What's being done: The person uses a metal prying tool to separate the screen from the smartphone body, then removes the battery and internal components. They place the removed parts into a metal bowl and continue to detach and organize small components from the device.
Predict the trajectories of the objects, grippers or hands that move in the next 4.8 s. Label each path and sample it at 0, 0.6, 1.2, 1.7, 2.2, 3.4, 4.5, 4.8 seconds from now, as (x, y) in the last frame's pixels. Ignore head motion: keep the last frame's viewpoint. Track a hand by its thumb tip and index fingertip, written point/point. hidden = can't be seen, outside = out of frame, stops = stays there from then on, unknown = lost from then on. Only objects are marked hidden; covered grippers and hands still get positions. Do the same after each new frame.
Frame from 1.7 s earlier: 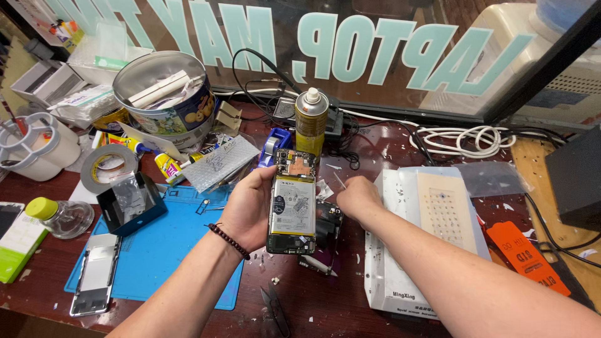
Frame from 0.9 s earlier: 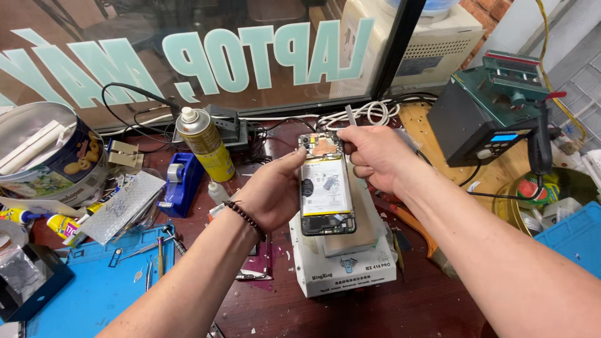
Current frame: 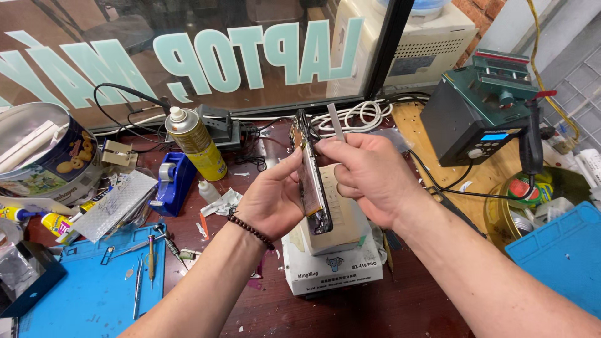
opened smartphone with exposed battery: (312, 175) (305, 173) (302, 171) (301, 171) (306, 176) (328, 168) (328, 191) (326, 190)
flat metal prying tool: (337, 127) (330, 130) (329, 128) (328, 127) (332, 126) (350, 149) (351, 163) (344, 163)
left hand: (296, 149)/(316, 154) (299, 152)/(315, 145) (299, 151)/(313, 144) (298, 150)/(312, 144) (303, 155)/(316, 148) (304, 159)/(318, 142) (306, 208)/(306, 207) (227, 225)/(219, 225)
right hand: (328, 145)/(324, 153) (318, 157)/(324, 163) (318, 158)/(323, 159) (318, 156)/(322, 160) (323, 155)/(328, 162) (343, 159)/(341, 164) (333, 179)/(334, 178) (329, 180)/(339, 180)

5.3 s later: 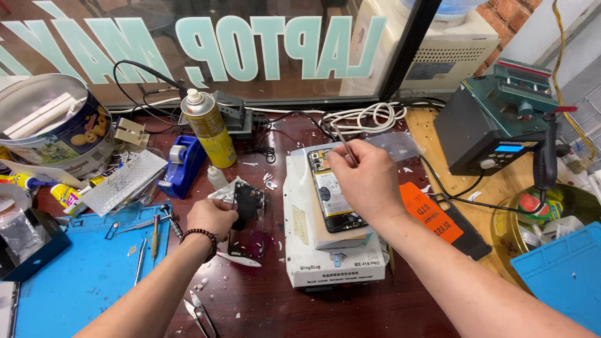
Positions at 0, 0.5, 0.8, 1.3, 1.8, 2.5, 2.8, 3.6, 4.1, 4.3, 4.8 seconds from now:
flat metal prying tool: (345, 147) (289, 157) (275, 162) (275, 150) (271, 143) (268, 146) (275, 142) (287, 133) (276, 129) (274, 131) (267, 137)
black phone midframe: (246, 218) (173, 175) (146, 184) (141, 175) (142, 178) (151, 179) (142, 180) (174, 172) (164, 169) (162, 172) (157, 173)
left hand: (234, 215)/(231, 215) (225, 175)/(226, 178) (181, 131)/(226, 144) (175, 116)/(219, 121) (182, 112)/(227, 119) (196, 113)/(240, 127) (203, 123)/(243, 125) (236, 170)/(249, 157) (238, 171)/(252, 159) (240, 171)/(252, 161) (243, 172)/(252, 166)
right hand: (332, 159)/(338, 159) (267, 171)/(270, 168) (262, 179)/(259, 175) (268, 166)/(261, 167) (264, 164)/(262, 168) (265, 164)/(264, 175) (262, 161)/(266, 166) (269, 145)/(271, 154) (254, 142)/(259, 148) (249, 146)/(257, 151) (241, 154)/(251, 154)

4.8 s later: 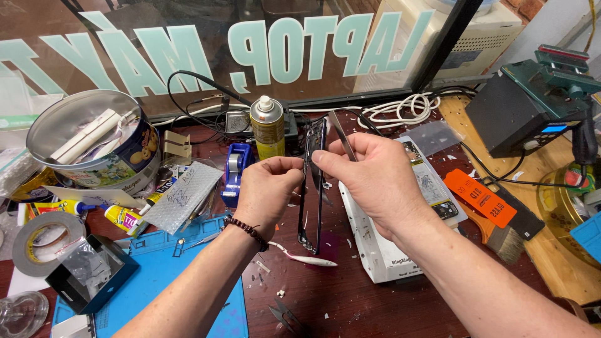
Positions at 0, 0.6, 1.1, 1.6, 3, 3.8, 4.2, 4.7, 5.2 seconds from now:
flat metal prying tool: (342, 137) (343, 137) (344, 137) (349, 135) (349, 132) (350, 132) (351, 133) (359, 134) (341, 141)
black phone midframe: (313, 185) (313, 185) (313, 185) (316, 182) (306, 173) (308, 173) (309, 173) (317, 172) (311, 171)
left hand: (301, 174)/(306, 167) (299, 172)/(306, 167) (293, 170)/(302, 165) (292, 171)/(301, 164) (290, 161)/(297, 153) (290, 166)/(299, 156) (290, 170)/(299, 157) (290, 159)/(297, 161) (311, 170)/(315, 166)
right hand: (319, 157)/(323, 155) (320, 156)/(322, 156) (322, 155)/(323, 155) (329, 151)/(329, 153) (328, 146)/(332, 152) (329, 145)/(331, 151) (330, 146)/(331, 152) (341, 146)/(338, 152) (322, 161)/(320, 157)

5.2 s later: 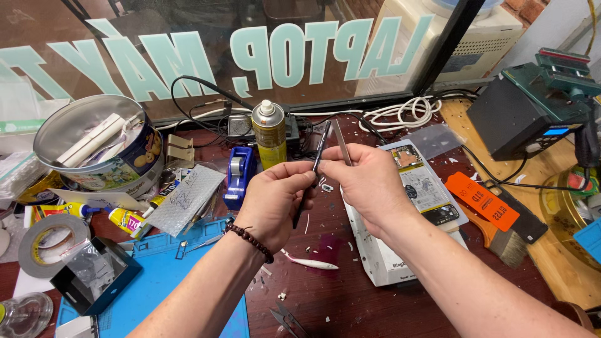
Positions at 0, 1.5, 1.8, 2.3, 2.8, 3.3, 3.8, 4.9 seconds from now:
flat metal prying tool: (342, 145) (338, 163) (344, 157) (339, 163) (302, 168) (307, 167) (312, 162) (297, 186)
black phone midframe: (312, 175) (315, 182) (318, 188) (299, 192) (276, 208) (279, 208) (292, 204) (245, 223)
left hand: (311, 174)/(316, 169) (315, 185)/(313, 177) (310, 183)/(312, 174) (282, 174)/(286, 174) (254, 203)/(248, 198) (255, 201)/(253, 197) (258, 202)/(259, 194) (164, 170)/(148, 165)
right hand: (322, 165)/(321, 160) (326, 176)/(331, 178) (324, 176)/(321, 172) (328, 166)/(324, 178) (288, 181)/(284, 186) (291, 182)/(290, 186) (297, 179)/(297, 183) (287, 194)/(294, 194)

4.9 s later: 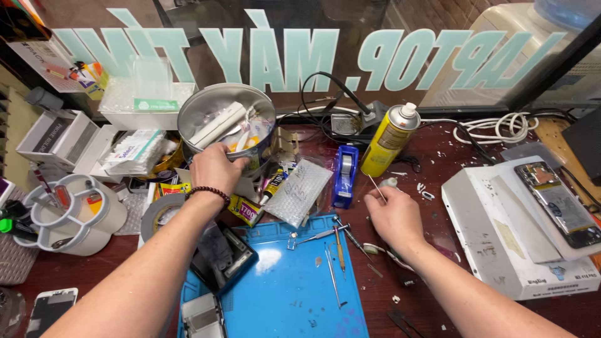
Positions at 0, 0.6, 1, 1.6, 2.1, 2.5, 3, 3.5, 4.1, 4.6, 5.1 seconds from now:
flat metal prying tool: (377, 190) (270, 161) (267, 158) (325, 168) (386, 201) (390, 219) (378, 220) (453, 172) (408, 197) (300, 197) (311, 269)
black phone midframe: (405, 263) (405, 263) (405, 263) (405, 263) (405, 263) (387, 244) (368, 233) (429, 182) (381, 211) (258, 229) (258, 233)
printed butter cookie tin: (227, 127) (25, 103) (22, 123) (64, 126) stops
round metal bowl of small parts: (246, 166) (246, 166) (246, 166) (233, 144) (229, 135) (250, 156) (302, 283) (376, 259) (421, 266) stops
left hand: (246, 160)/(230, 154) (100, 131)/(71, 137) (70, 126)/(47, 124) (237, 154)/(236, 152) (247, 157)/(248, 150) (255, 194)/(249, 192) (300, 332)/(296, 336) (340, 314)/(338, 315) (304, 195)/(325, 199) (198, 183)/(236, 183) (212, 180)/(260, 173)
right hand: (367, 197)/(371, 196) (264, 171)/(265, 171) (261, 172)/(262, 176) (321, 172)/(322, 184) (373, 203)/(372, 213) (379, 230)/(390, 226) (370, 238)/(380, 221) (433, 178)/(436, 183) (387, 204)/(383, 208) (297, 205)/(296, 218) (309, 218)/(308, 216)

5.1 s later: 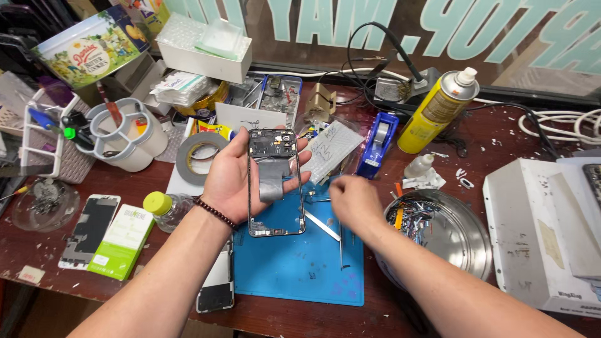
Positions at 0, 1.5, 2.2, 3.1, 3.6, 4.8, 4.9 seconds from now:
black phone midframe: (275, 182) (480, 204) (487, 210) (497, 213) (480, 207) (291, 176) (324, 177)
left hand: (243, 126)/(290, 128) (417, 137)/(408, 125) (424, 139)/(413, 128) (418, 129)/(419, 127) (402, 115)/(409, 120) (262, 127)/(300, 137) (296, 123)/(326, 136)
right hand: (332, 186)/(331, 184) (415, 176)/(412, 175) (423, 172)/(416, 170) (424, 164)/(407, 149) (419, 158)/(405, 143) (337, 169)/(332, 177) (341, 176)/(340, 177)

